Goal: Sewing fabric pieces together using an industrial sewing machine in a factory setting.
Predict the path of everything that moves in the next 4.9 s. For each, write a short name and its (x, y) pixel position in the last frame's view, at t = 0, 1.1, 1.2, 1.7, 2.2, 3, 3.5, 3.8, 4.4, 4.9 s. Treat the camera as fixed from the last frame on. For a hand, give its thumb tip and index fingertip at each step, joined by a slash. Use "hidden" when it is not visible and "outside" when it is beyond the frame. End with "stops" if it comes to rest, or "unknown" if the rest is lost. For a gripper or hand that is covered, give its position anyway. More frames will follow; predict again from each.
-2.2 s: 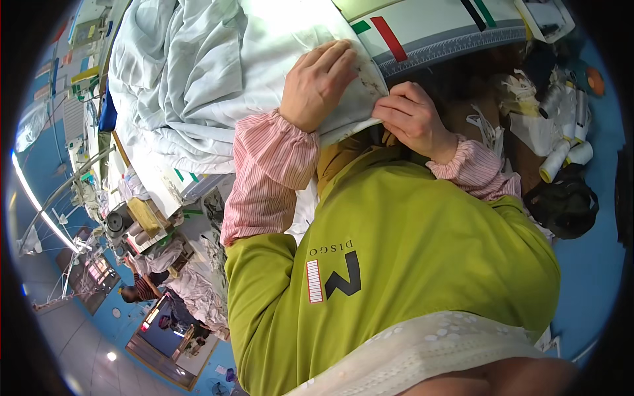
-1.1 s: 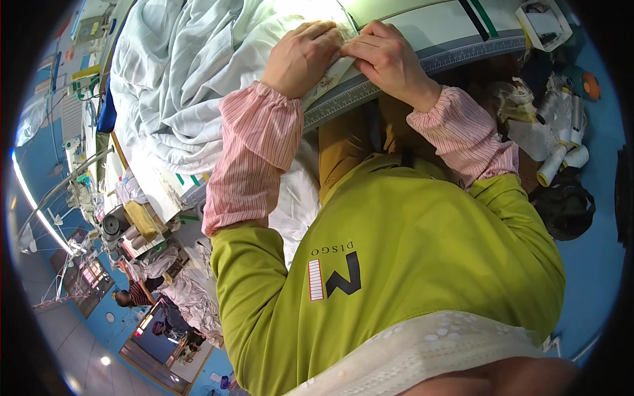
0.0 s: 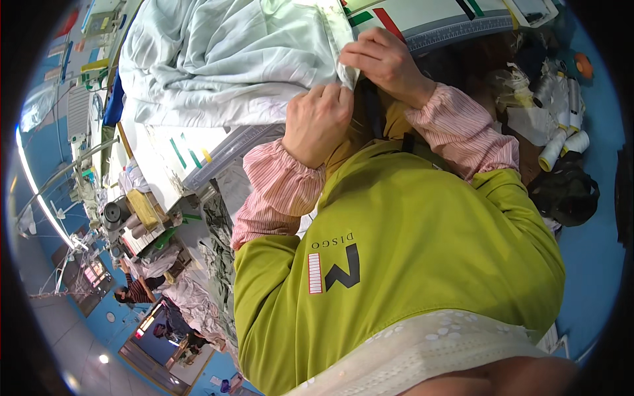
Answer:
pale blue fabric cover with floral inner side: (233, 61) (210, 28) (210, 27) (222, 40) (207, 39) (194, 44) (191, 45) (191, 44) (208, 50) (177, 49)
left hand: (341, 107)/(336, 106) (331, 4)/(332, 5) (333, 1)/(334, 1) (341, 39)/(341, 15) (323, 12)/(329, 3) (308, 10)/(311, 4) (307, 8)/(311, 2) (306, 7)/(309, 1) (327, 36)/(323, 32) (270, 6)/outside
right hand: (359, 60)/(348, 56) (371, 72)/(362, 62) (370, 71)/(362, 62) (372, 68)/(365, 62) (362, 40)/(353, 36) (342, 8)/(339, 9) (339, 2)/(334, 3) (338, 2)/(331, 1) outside outside

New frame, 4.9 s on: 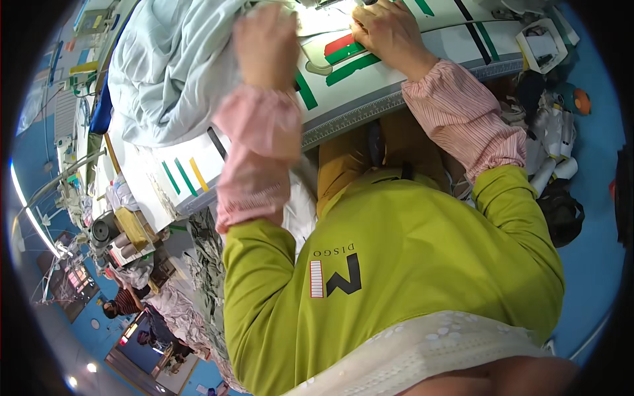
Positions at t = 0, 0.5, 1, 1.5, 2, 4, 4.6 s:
pale blue fabric cover with floral inner side: (173, 69) (190, 58) (189, 51) (185, 55) (187, 54) (276, 327) (276, 327)
small dark thread snips: (369, 2) (373, 3) (376, 6) (371, 4) (371, 4) outside hidden
left hand: (280, 28)/(289, 18) (324, 45)/(326, 34) (319, 34)/(318, 20) (320, 34)/(320, 20) (323, 44)/(325, 30) (330, 297)/(321, 294) (320, 210)/(314, 201)
right hand: (360, 25)/(365, 22) (350, 25)/(341, 19) (364, 27)/(358, 23) (353, 2)/outside (361, 7)/(369, 4) outside (347, 156)/(344, 150)

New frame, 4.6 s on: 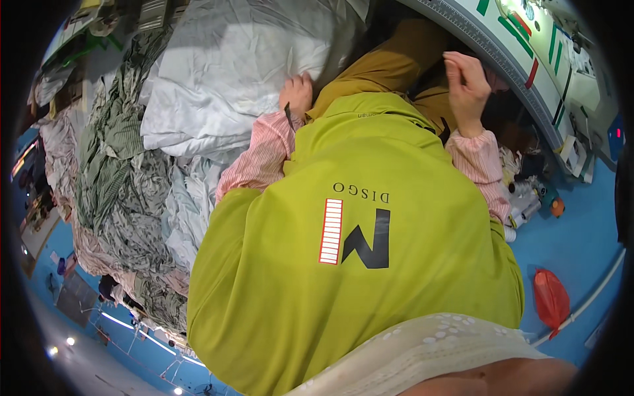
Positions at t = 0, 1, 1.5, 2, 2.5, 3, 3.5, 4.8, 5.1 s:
pale blue fabric cover with floral inner side: (253, 59) (278, 20) (281, 29) (292, 38) (298, 8) (348, 23) (170, 98) (543, 188) (552, 186)
left hand: (304, 90)/(305, 77) (293, 45)/(291, 26) (289, 62)/(285, 56) (321, 77)/(320, 58) (336, 67)/(325, 58) (302, 58)/(304, 54) (165, 45)/(168, 31) (476, 96)/(491, 96) (475, 89)/(479, 85)
right hand: (449, 60)/(449, 55) (399, 69)/(401, 64) (389, 71)/(392, 66) (385, 71)/(387, 67) (385, 75)/(389, 73) (325, 71)/(324, 20) (245, 147)/(229, 135) (489, 127)/(499, 116) (510, 140)/(510, 132)

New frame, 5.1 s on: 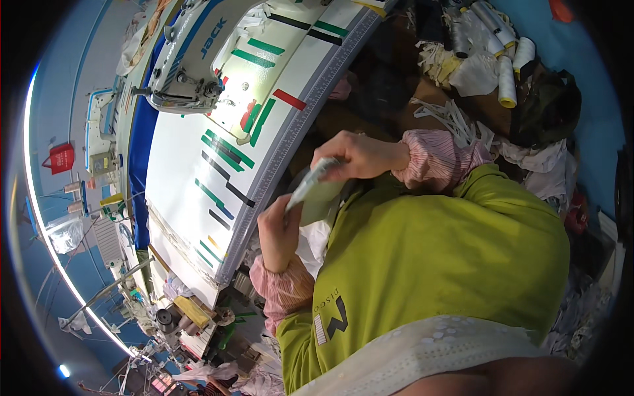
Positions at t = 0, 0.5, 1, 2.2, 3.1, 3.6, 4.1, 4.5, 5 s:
pale blue fabric cover with floral inner side: (317, 193) (317, 178) (316, 181) (324, 177) (312, 189) (314, 189) (308, 190) (319, 181) (328, 195)
left hand: (296, 207)/(294, 201) (310, 177)/(313, 172) (310, 178)/(312, 175) (301, 178)/(316, 161) (298, 168)/(299, 159) (297, 171)/(306, 162) (291, 158)/(294, 152) (310, 159)/(305, 155) (302, 256)/(298, 250)
right hand: (325, 185)/(321, 180) (318, 161)/(310, 152) (309, 159)/(299, 153) (323, 172)/(316, 173) (302, 159)/(292, 150) (312, 160)/(302, 169) (300, 160)/(295, 148) (297, 149)/(294, 134) (406, 24)/(402, 20)

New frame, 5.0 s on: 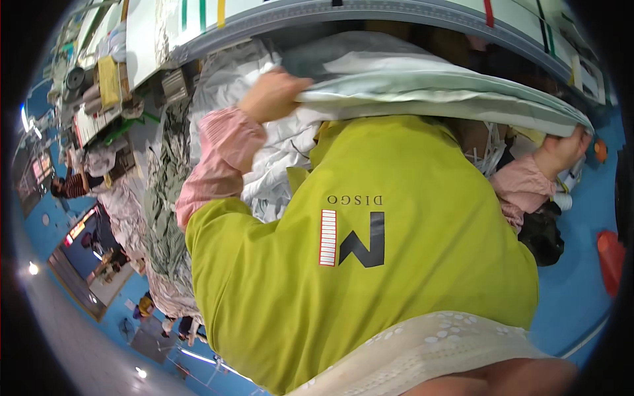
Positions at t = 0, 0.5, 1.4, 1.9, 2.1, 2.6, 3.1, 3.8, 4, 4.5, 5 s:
pale blue fabric cover with floral inner side: (416, 84) (347, 84) (336, 84) (330, 85) (309, 89) (317, 94) (328, 90) (329, 92) (330, 93) (336, 93) (313, 90)
left hand: (300, 100)/(305, 90) (267, 131)/(258, 116) (225, 116)/(224, 110) (215, 127)/(212, 121) (174, 141)/(171, 136) (188, 145)/(187, 142) (188, 143)/(184, 137) (176, 138)/(175, 134) (175, 138)/(173, 134) (162, 133)/(162, 124) (96, 133)/(96, 129)
right hand: (582, 119)/(583, 115) (588, 113)/(584, 111) (597, 115)/(595, 111) (597, 113)/(596, 109) (599, 114)/(599, 111) (582, 123)/(593, 119) (584, 128)/(588, 126) (571, 136)/(579, 136) (572, 132)/(577, 134) (565, 139)/(574, 134) (541, 135)/(545, 131)

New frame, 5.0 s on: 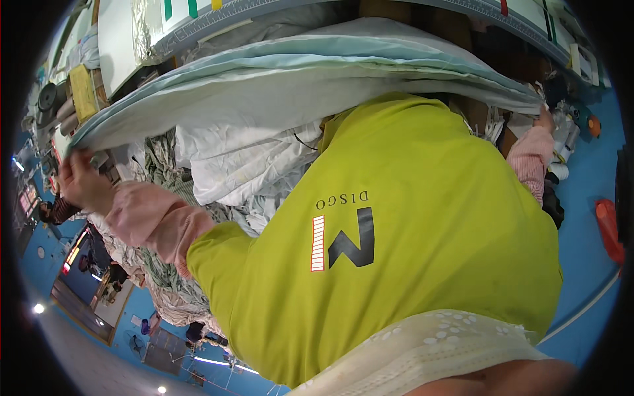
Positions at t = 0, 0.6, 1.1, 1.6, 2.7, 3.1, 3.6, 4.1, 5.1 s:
pale blue fabric cover with floral inner side: (322, 74) (262, 79) (304, 76) (292, 72) (268, 80) (305, 70) (338, 67) (359, 64) (341, 71)
right hand: (535, 109)/(539, 105) (413, 61)/(408, 47) (400, 81)/(395, 53) (386, 84)/(371, 50) (360, 89)/(369, 69) (428, 96)/(435, 83) (453, 98)/(453, 88) (463, 91)/(465, 84) (497, 99)/(495, 93)

